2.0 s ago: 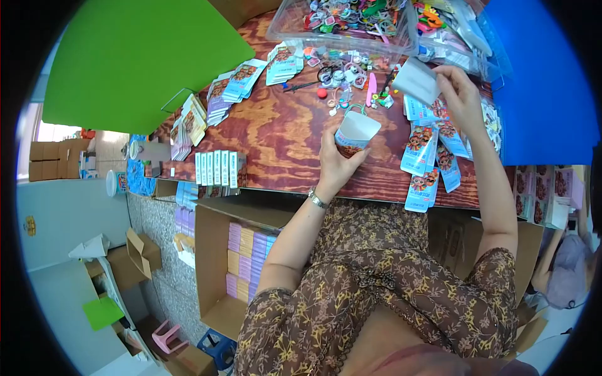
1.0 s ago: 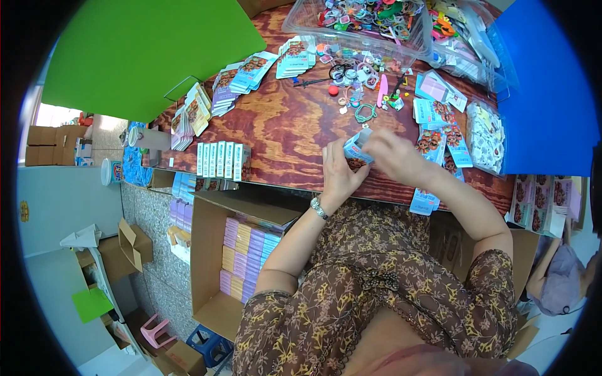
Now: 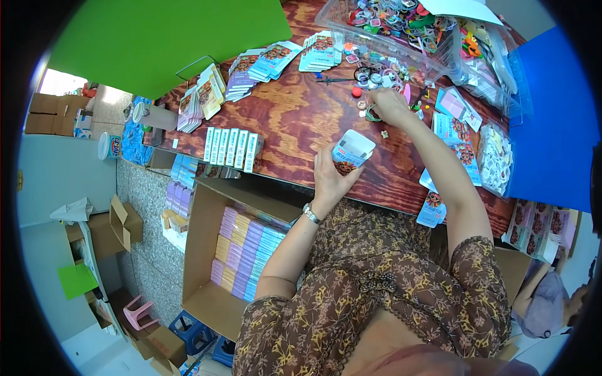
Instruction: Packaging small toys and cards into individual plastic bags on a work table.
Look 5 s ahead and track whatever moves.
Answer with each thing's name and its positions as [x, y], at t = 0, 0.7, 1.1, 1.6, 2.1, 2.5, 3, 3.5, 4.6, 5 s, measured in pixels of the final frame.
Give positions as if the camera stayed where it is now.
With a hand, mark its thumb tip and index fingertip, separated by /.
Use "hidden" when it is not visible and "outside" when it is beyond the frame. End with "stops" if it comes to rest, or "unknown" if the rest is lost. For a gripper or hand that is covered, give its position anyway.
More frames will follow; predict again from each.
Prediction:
light blue printed toy carton: [351, 153] [363, 142] [375, 148] [384, 153] [385, 158] [385, 158] [387, 161] [389, 162] [404, 164] [407, 163]
left hand: [358, 168]/[336, 144] [378, 160]/[352, 141] [389, 165]/[368, 131] [392, 169]/[380, 136] [388, 171]/[380, 141] [392, 177]/[379, 142] [392, 178]/[381, 144] [395, 179]/[384, 144] [407, 182]/[399, 147] [409, 181]/[402, 147]
right hand: [375, 107]/[372, 100] [387, 120]/[375, 108] [387, 145]/[378, 125] [500, 169]/[501, 163] [491, 153]/[492, 153] [501, 158]/[500, 155] [480, 172]/[485, 168] [483, 169]/[487, 171] [499, 163]/[500, 159] [483, 173]/[485, 169]

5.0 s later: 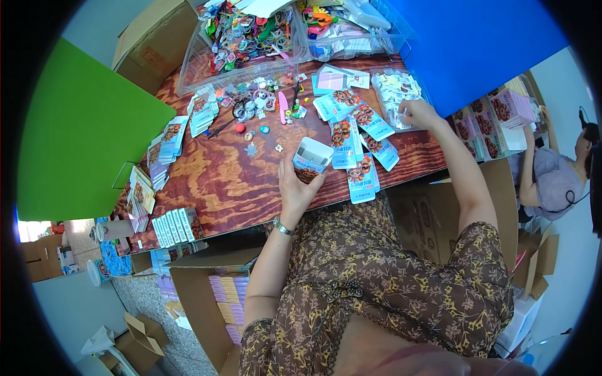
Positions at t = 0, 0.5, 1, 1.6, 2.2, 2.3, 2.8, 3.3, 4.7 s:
light blue printed toy carton: [310, 160] [312, 159] [312, 156] [285, 160] [292, 184] [291, 186] [292, 189] [286, 188] [269, 183]
small yellow-backed sticker: hidden [411, 96] [398, 89] hidden hidden hidden hidden hidden hidden
left hand: [323, 173]/[297, 149] [323, 171]/[296, 150] [326, 165]/[300, 146] [305, 165]/[258, 153] [293, 192]/[284, 183] [292, 194]/[286, 185] [291, 197]/[283, 189] [290, 194]/[276, 184] [271, 196]/[267, 180]
right hand: [402, 119]/[403, 113] [409, 102]/[409, 93] [396, 94]/[396, 91] [305, 160]/[297, 144] [309, 184]/[299, 181] [309, 181]/[300, 177] [307, 182]/[300, 180] [301, 187]/[292, 183] [313, 179]/[294, 171]

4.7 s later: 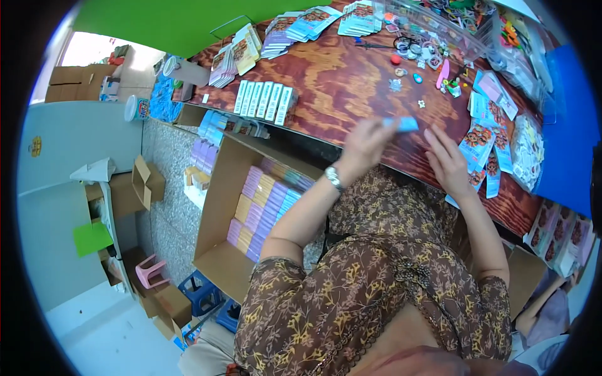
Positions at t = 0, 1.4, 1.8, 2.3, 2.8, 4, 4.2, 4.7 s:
light blue printed toy carton: [400, 125] [298, 107] stops
light blue printed toy carton: [476, 144] [417, 142] [410, 127] [412, 112] [401, 126] [384, 115] [396, 118] [415, 129]
pink card packet: [490, 87] [490, 87] [483, 84] [456, 103] [415, 121] hidden hidden hidden
left hand: [387, 136]/[398, 121] [438, 154]/[426, 108] [423, 143]/[408, 114] [425, 129]/[404, 105] [411, 137]/[393, 115] [397, 131]/[372, 112] [411, 134]/[389, 106] [428, 148]/[413, 117]
right hand: [431, 151]/[426, 132] [446, 121]/[442, 109] [483, 98]/[494, 89] [477, 102]/[475, 96] [423, 118]/[422, 109] [392, 103]/[393, 86] [402, 118]/[401, 97] [524, 158]/[528, 154]

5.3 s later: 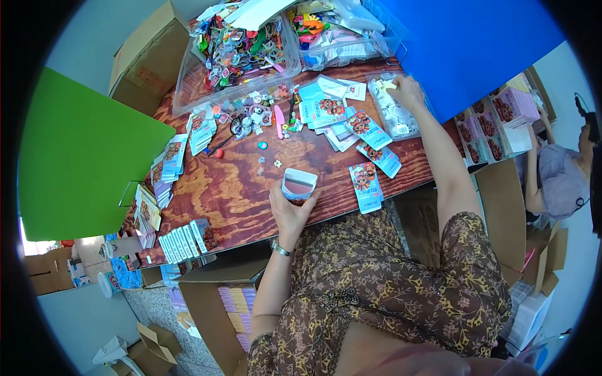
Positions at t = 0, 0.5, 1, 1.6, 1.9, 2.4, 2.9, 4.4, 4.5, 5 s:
light blue printed toy carton: [298, 185] [301, 185] [307, 182] [304, 177] [292, 179] [291, 185] [296, 192] [287, 197] stops
small yellow-backed sticker: hidden hidden [398, 96] [307, 176] hidden hidden hidden hidden hidden hidden
left hand: [314, 193]/[286, 182] [317, 194]/[290, 181] [323, 191]/[294, 177] [322, 182]/[291, 170] [313, 183]/[270, 172] [301, 199]/[275, 186] [299, 203]/[295, 195] [293, 202]/[285, 194] [293, 202]/[287, 195] [300, 202]/[289, 195]
right hand: [389, 89]/[395, 83] [405, 115]/[407, 110] [400, 99]/[405, 100] [317, 175]/[309, 165] [314, 180]/[304, 165] [308, 189]/[297, 182] [306, 188]/[296, 181] [308, 198]/[293, 191] [310, 198]/[295, 193] [313, 199]/[298, 196]

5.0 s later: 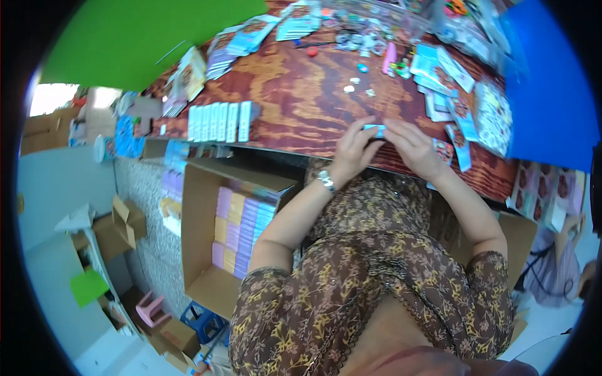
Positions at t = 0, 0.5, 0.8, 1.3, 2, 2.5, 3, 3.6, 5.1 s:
light blue printed toy carton: [374, 132] [268, 114] [259, 123] stops
light blue printed toy carton: [464, 118] [464, 118] [463, 116] [424, 111] [382, 134] [374, 119] [380, 121] [355, 126] [354, 129]
grey card packet: hidden hidden hidden hidden [451, 63] [466, 63] [394, 121] hidden hidden
flat light blue printed carton: [435, 73] [435, 73] [435, 73] [435, 73] [434, 62] [437, 60] stops
left hand: [379, 140]/[377, 127] [272, 115]/[269, 102] [258, 112]/[250, 95] [382, 152]/[372, 96] [387, 149]/[374, 113] [382, 133]/[360, 110] [382, 131]/[365, 107] [364, 137]/[341, 114] [362, 142]/[340, 118]
right hand: [394, 145]/[384, 135] [462, 115]/[459, 101] [467, 145]/[468, 117] [453, 127]/[448, 108] [453, 74]/[464, 68] [482, 75]/[482, 65] [417, 125]/[409, 114] [411, 68]/[407, 58] [366, 70]/[366, 63]

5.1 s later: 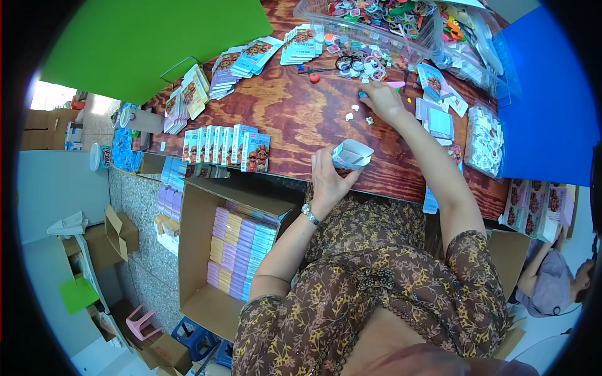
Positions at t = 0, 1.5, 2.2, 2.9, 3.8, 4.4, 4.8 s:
light blue printed toy carton: [351, 156] hidden [340, 141] [360, 147] [368, 154] [376, 155] [394, 148]
small yellow-backed sticker: hidden hidden hidden hidden [485, 152] [489, 147] [460, 128]
right hand: [362, 97]/[362, 90] [359, 97]/[351, 84] [359, 84]/[354, 80] [492, 139]/[493, 132] [483, 157]/[484, 151] [486, 149]/[489, 150] [457, 132]/[459, 133]

